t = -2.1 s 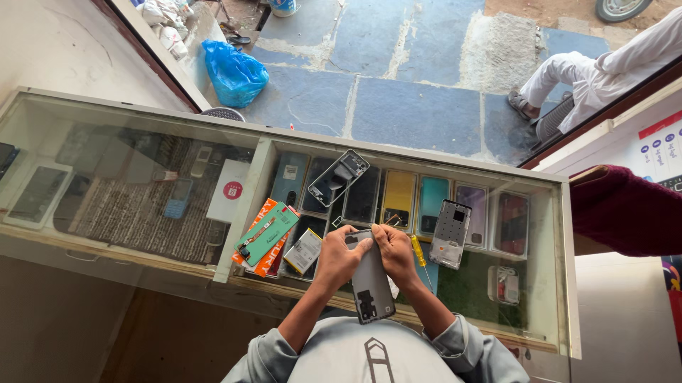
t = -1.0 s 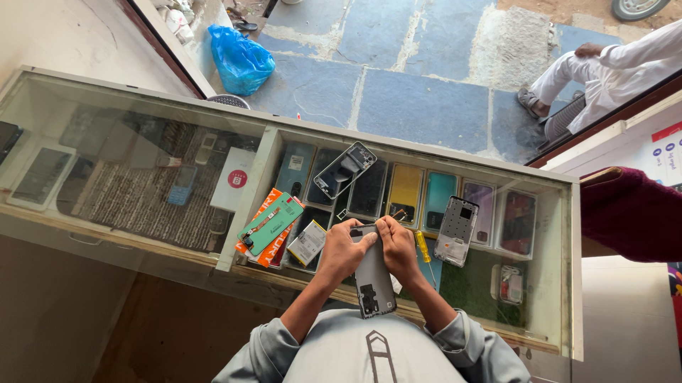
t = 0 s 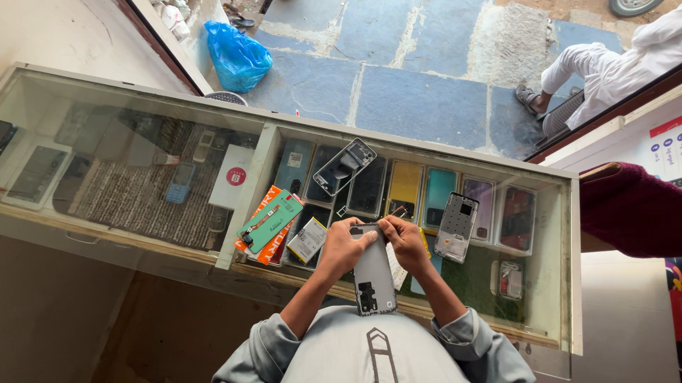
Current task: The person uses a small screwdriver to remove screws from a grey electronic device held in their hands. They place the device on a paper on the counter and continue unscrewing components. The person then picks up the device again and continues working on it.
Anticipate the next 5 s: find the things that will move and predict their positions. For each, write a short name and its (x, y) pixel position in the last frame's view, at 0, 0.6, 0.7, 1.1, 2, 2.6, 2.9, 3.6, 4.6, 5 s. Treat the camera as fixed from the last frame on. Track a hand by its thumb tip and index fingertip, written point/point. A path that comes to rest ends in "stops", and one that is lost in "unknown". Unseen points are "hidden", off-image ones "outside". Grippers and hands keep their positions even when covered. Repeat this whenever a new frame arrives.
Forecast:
grey phone back cover: (372, 271) (372, 273) (371, 272) (372, 272) (366, 273) (356, 262) (365, 261) (374, 260) (378, 262) (381, 263)
right hand: (381, 221)/(377, 232) (379, 222)/(380, 233) (380, 225)/(377, 231) (380, 222)/(383, 231) (381, 233)/(390, 235) (405, 220)/(404, 217) (414, 217)/(424, 225) (386, 217)/(383, 230) stops

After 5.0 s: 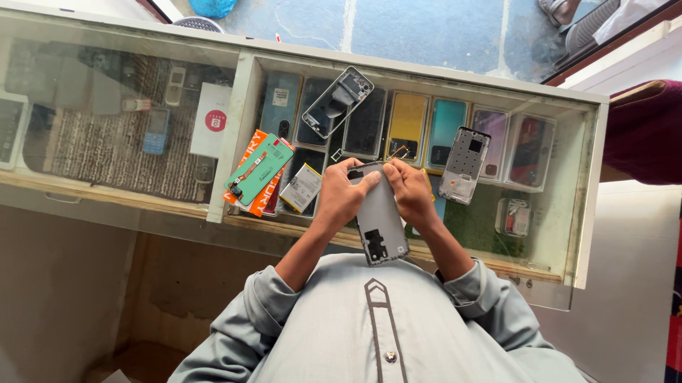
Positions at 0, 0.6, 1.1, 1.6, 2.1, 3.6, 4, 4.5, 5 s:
grey phone back cover: (378, 214) (367, 216) (364, 221) (366, 222) (366, 222) (357, 223) (347, 228) (338, 226) (340, 228)
left hand: (377, 175)/(369, 178) (370, 176)/(367, 177) (370, 178)/(368, 178) (375, 179)/(370, 181) (373, 180)/(369, 183) (374, 186)/(365, 175) (369, 194)/(367, 188) (366, 197)/(368, 190) (368, 192)/(367, 187)
right hand: (386, 165)/(384, 180) (394, 158)/(385, 165) (378, 165)/(378, 176) (382, 158)/(380, 177) (378, 163)/(383, 182) (395, 163)/(388, 171) (372, 175)/(378, 194) (378, 194)/(380, 204) (380, 189)/(381, 200)

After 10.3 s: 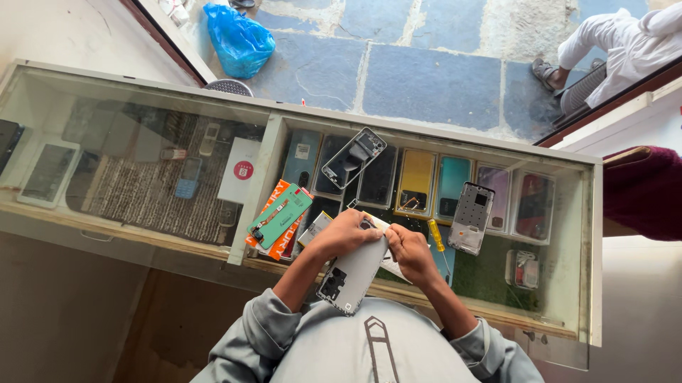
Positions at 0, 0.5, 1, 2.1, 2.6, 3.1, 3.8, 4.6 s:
grey phone back cover: (353, 268) (349, 275) (348, 275) (357, 271) (361, 269) (374, 277) (375, 265) (381, 265)
left hand: (379, 234)/(375, 231) (380, 247)/(373, 240) (376, 242)/(370, 238) (378, 228)/(371, 227) (378, 222)/(372, 226) (394, 229)/(387, 235) (386, 222)/(381, 227) (388, 221)/(386, 226)
right hand: (385, 231)/(386, 245) (391, 250)/(388, 255) (395, 245)/(398, 243) (390, 223)/(385, 239) (395, 226)/(394, 230) (403, 226)/(401, 230) (410, 222)/(410, 232) (408, 217)/(401, 219)

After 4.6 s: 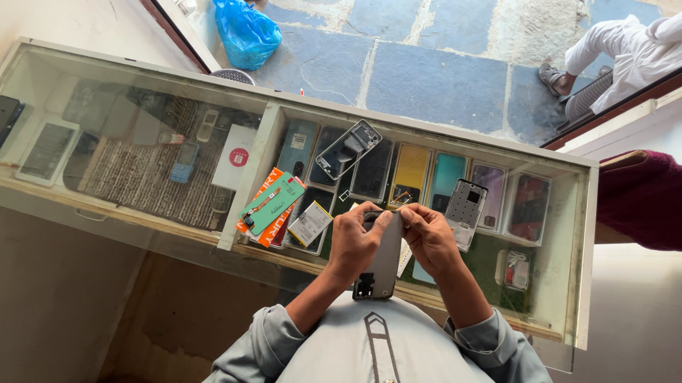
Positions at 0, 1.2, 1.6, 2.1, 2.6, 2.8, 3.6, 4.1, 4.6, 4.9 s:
grey phone back cover: (380, 256) (381, 255) (382, 259) (383, 261) (385, 261) (386, 263) (375, 262) (368, 260) (364, 255) (361, 254)
left hand: (390, 212)/(387, 218) (383, 210)/(382, 216) (390, 215)/(386, 219) (394, 215)/(389, 220) (394, 215)/(390, 219) (397, 217)/(395, 218) (395, 224)/(386, 226) (389, 227)/(380, 226) (390, 228)/(382, 222) (384, 227)/(381, 226)
right hand: (409, 211)/(402, 212) (401, 216)/(396, 219) (402, 208)/(398, 219) (406, 204)/(400, 214) (410, 214)/(404, 214) (412, 215)/(407, 216) (403, 220)/(403, 223) (402, 228)/(406, 227) (401, 228)/(399, 224) (398, 232)/(389, 232)

